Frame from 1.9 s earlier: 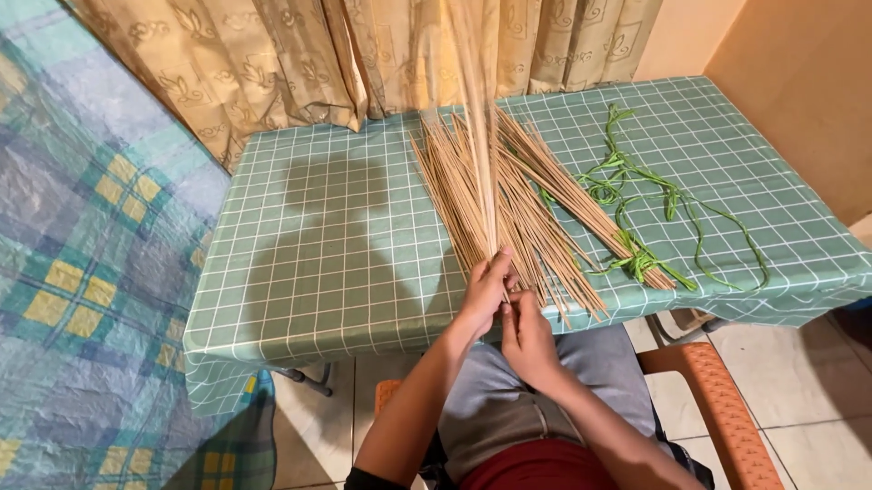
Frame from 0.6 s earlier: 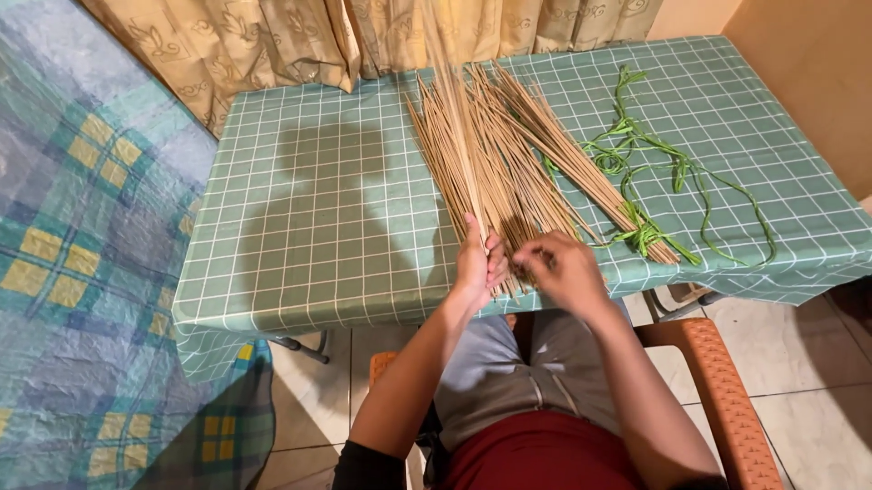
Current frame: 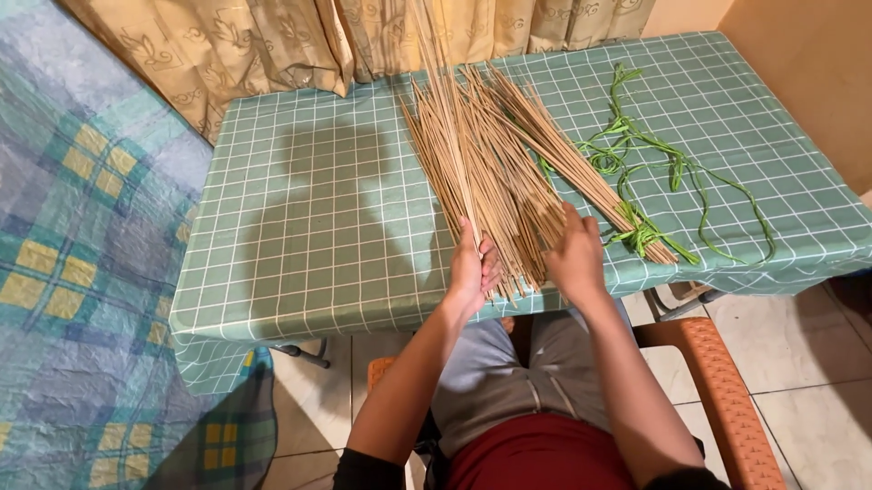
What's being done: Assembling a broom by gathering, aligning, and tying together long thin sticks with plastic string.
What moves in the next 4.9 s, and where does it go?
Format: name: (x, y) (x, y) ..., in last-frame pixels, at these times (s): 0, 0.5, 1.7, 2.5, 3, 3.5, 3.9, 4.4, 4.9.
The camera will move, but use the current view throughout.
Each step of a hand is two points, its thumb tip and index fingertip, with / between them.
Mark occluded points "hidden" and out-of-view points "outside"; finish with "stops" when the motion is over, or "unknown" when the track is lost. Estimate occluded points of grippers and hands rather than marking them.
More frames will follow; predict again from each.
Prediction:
untied bunch of thin sticks: (451, 143) (475, 138) (468, 141) (457, 135) (476, 142) (453, 147) (453, 146) (457, 139) (456, 134)
left hand: (457, 221)/(482, 253) (478, 221)/(505, 250) (461, 220)/(495, 251) (458, 221)/(487, 252) (499, 222)/(503, 248) (482, 215)/(491, 242) (480, 218)/(496, 254) (455, 222)/(492, 250) (461, 221)/(489, 251)
right hand: (561, 252)/(561, 209) (545, 263)/(545, 225) (494, 311)/(511, 296) (528, 234)/(524, 208) (508, 269)/(508, 250) (503, 316)/(517, 300) (496, 318)/(510, 304) (562, 250)/(572, 227) (588, 249)/(586, 226)

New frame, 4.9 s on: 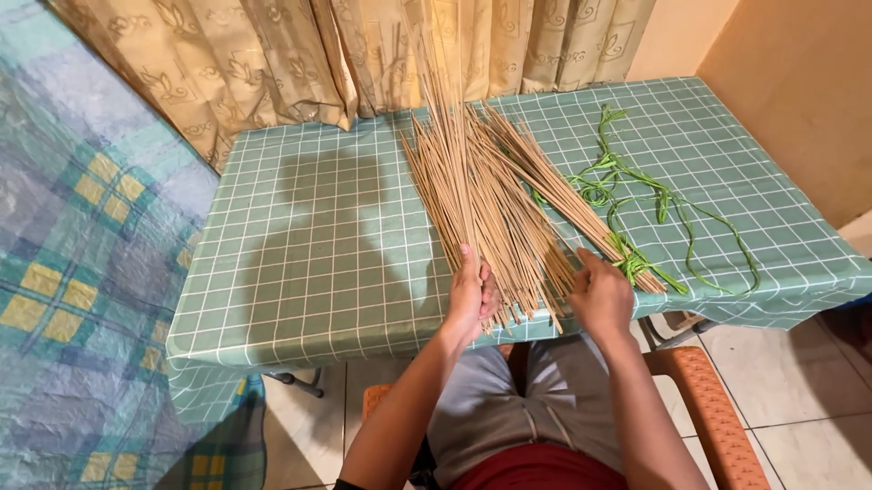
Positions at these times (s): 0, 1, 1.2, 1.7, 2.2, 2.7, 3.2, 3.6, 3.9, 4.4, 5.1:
untied bunch of thin sticks: (454, 166) (449, 172) (441, 174) (428, 173) (445, 180) (435, 174) (433, 175) (440, 176) (445, 173) (444, 174) (449, 180)
left hand: (457, 248)/(485, 278) (482, 247)/(483, 271) (478, 243)/(482, 270) (459, 247)/(479, 271) (458, 252)/(485, 277) (449, 249)/(476, 274) (446, 248)/(473, 272) (480, 244)/(483, 270) (478, 246)/(481, 273) (486, 247)/(482, 272) (497, 258)/(485, 275)
right hand: (580, 276)/(578, 254) (486, 316)/(491, 296) (483, 337)/(492, 331) (495, 359)/(497, 346) (513, 274)/(517, 272) (523, 267)/(528, 270) (567, 253)/(566, 251) (517, 277)/(512, 274) (485, 306)/(485, 304) (490, 344)/(491, 332) (545, 286)/(556, 280)

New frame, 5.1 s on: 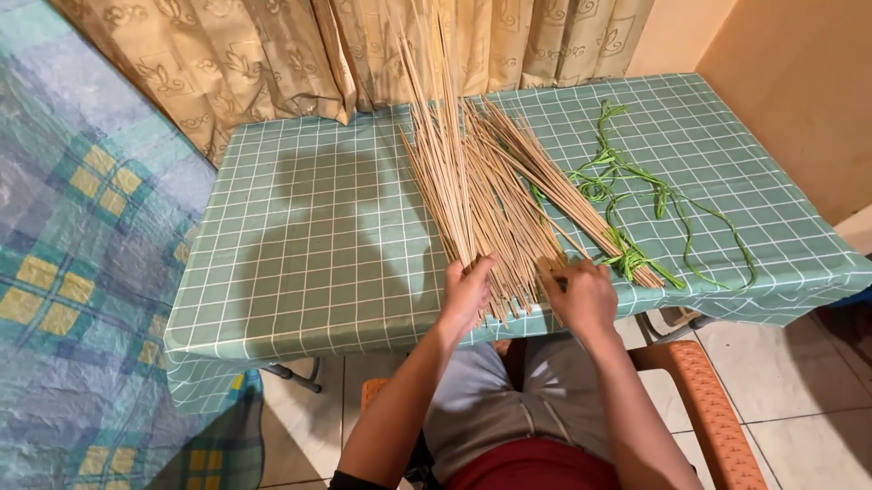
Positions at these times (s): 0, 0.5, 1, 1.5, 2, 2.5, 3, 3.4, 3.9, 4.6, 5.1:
untied bunch of thin sticks: (448, 174) (442, 160) (442, 159) (432, 161) (450, 167) (440, 165) (439, 163) (445, 163) (424, 158) (430, 163) (431, 164)
single thin stick: (556, 226) (534, 142) hidden hidden hidden hidden hidden hidden hidden hidden hidden
single thin stick: hidden hidden (556, 223) (556, 223) (556, 223) (543, 218) (535, 197) hidden hidden hidden hidden
left hand: (496, 253)/(484, 269) (490, 247)/(478, 267) (479, 243)/(476, 261) (480, 236)/(470, 260) (493, 247)/(480, 266) (488, 245)/(475, 264) (480, 241)/(482, 265) (479, 237)/(486, 262) (465, 233)/(473, 259) (475, 236)/(475, 269) (473, 237)/(473, 269)
right hand: (543, 281)/(554, 275) (574, 258)/(571, 257) (474, 315)/(479, 308) (549, 276)/(554, 268) (575, 278)/(573, 258) (592, 279)/(584, 270) (564, 285)/(555, 275) (485, 315)/(491, 315) (490, 354)/(492, 342) (549, 294)/(559, 277) (575, 285)/(570, 255)

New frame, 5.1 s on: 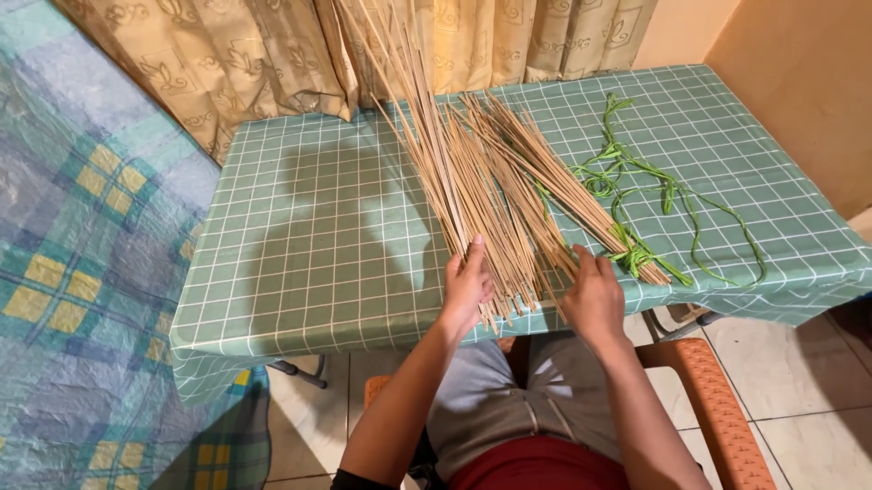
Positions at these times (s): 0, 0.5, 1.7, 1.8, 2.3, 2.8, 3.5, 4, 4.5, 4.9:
left hand: (476, 234)/(476, 267) (473, 232)/(476, 267) (489, 237)/(479, 247) (487, 239)/(483, 254) (481, 237)/(481, 256) (487, 240)/(484, 257) (481, 235)/(482, 263) (471, 235)/(470, 261) stops
right hand: (579, 282)/(574, 251) (579, 284)/(578, 260) (506, 291)/(507, 290) (499, 294)/(498, 289) (482, 313)/(486, 303) (491, 330)/(506, 319) (492, 338)/(503, 313) (515, 267)/(517, 241) (520, 265)/(524, 253) (557, 242)/(552, 214)

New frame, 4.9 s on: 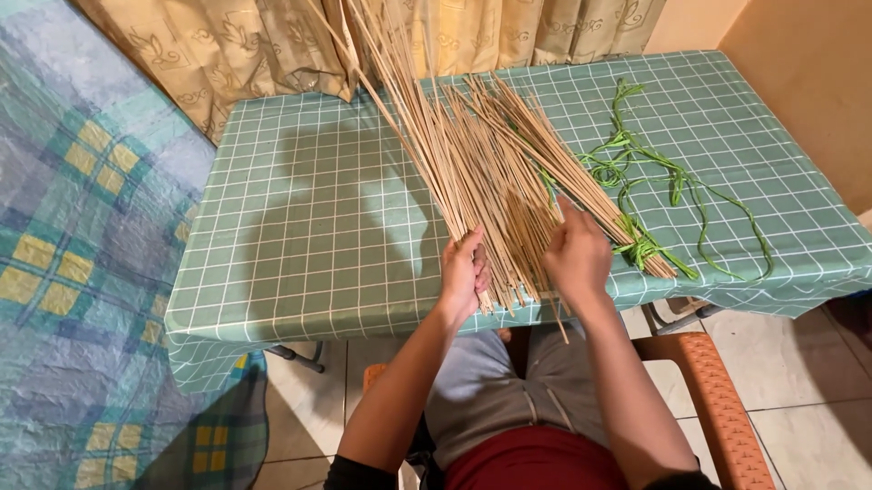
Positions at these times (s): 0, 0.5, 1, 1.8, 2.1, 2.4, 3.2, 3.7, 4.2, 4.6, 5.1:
untied bunch of thin sticks: (426, 150) (427, 147) (412, 159) (433, 146) (433, 143) (432, 146) (426, 154) (427, 157) (432, 156) (433, 155) (417, 154)
single thin stick: (525, 225) (479, 207) hidden hidden hidden hidden hidden hidden hidden hidden hidden
left hand: (475, 222)/(469, 247) (482, 222)/(479, 244) (481, 224)/(479, 243) (479, 228)/(476, 254) (481, 227)/(481, 250) (494, 225)/(486, 250) (484, 224)/(473, 246) (490, 228)/(476, 244) (491, 226)/(478, 259) (491, 229)/(479, 263) (471, 221)/(482, 246)
right hand: (562, 232)/(558, 203) (502, 277)/(497, 252) (495, 310)/(484, 288) (564, 287)/(557, 273) (567, 283)/(560, 256) (489, 294)/(492, 271) (502, 327)/(498, 311) (497, 329)/(506, 307) (565, 252)/(566, 236) (577, 238)/(571, 232) (526, 290)/(511, 281)

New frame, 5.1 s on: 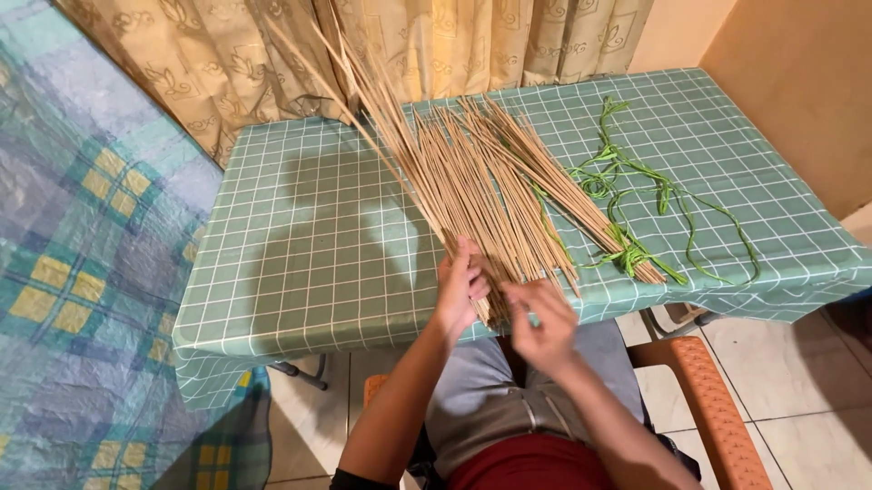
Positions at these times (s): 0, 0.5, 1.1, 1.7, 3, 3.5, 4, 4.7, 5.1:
untied bunch of thin sticks: (413, 170) (405, 174) (422, 169) (418, 172) (399, 172) (406, 166) (411, 165) (420, 171) (393, 178)
left hand: (465, 232)/(477, 256) (475, 231)/(486, 268) (476, 235)/(474, 272) (477, 239)/(469, 273) (466, 234)/(471, 261) (465, 228)/(470, 268) (471, 231)/(472, 268) (482, 233)/(480, 252) (468, 233)/(465, 254)
right hand: (520, 297)/(504, 288) (484, 318)/(487, 309) (482, 331)/(500, 316) (551, 259)/(556, 267) (488, 322)/(498, 315) (522, 271)/(536, 267) (545, 258)/(550, 264) (491, 292)/(490, 287) (481, 317)/(492, 313)

